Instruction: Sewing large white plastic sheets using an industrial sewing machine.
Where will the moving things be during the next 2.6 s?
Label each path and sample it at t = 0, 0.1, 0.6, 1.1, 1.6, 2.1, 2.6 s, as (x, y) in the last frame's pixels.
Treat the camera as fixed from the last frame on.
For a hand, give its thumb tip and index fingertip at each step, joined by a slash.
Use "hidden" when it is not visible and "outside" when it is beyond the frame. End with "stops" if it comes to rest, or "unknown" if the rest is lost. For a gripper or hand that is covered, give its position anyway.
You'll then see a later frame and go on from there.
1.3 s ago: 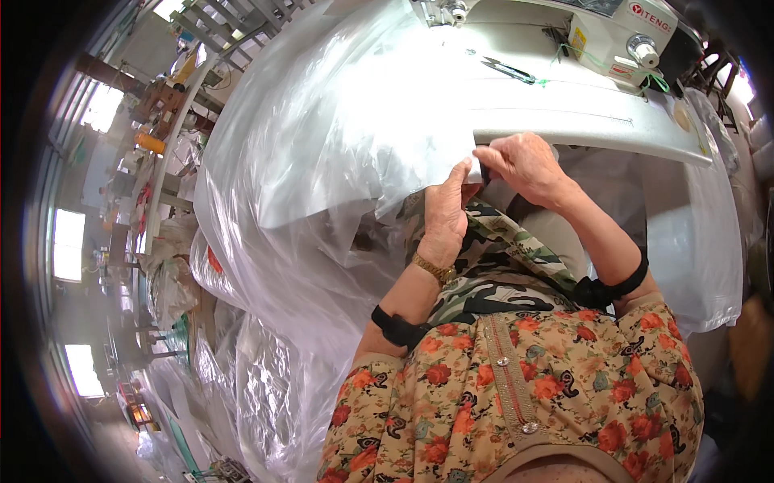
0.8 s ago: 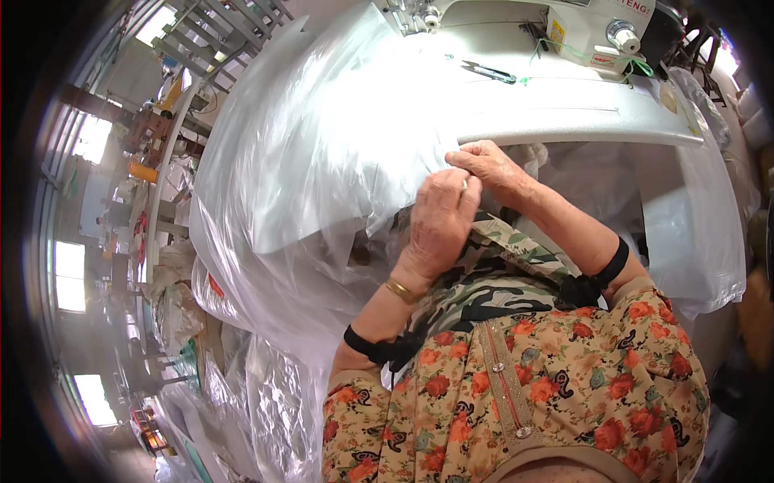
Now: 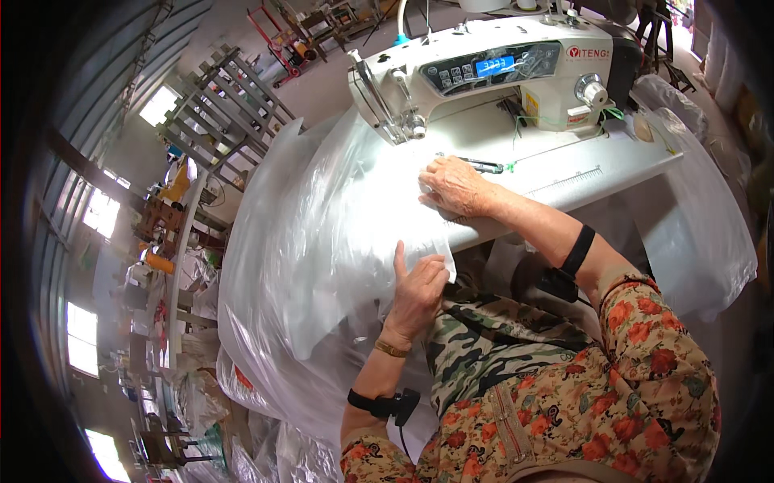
large translucent white plastic sheet: (329, 248) (327, 247) (311, 244) (301, 246) (295, 256) stops
black thread snips: (481, 165) (481, 165) (481, 165) (481, 165) (462, 169) (443, 173) (406, 177)
left hand: (442, 276)/(446, 278) (434, 268)/(439, 268) (424, 216)/(423, 217) (416, 185)/(414, 187) (379, 180)/(373, 180) (362, 202)/(356, 205) (363, 201)/(357, 204)
right hand: (425, 200)/(431, 186) (424, 200)/(429, 188) (425, 194)/(432, 189) (428, 187)/(432, 186) (444, 179)/(450, 160) (458, 180)/(456, 178) (413, 174)/(419, 172)

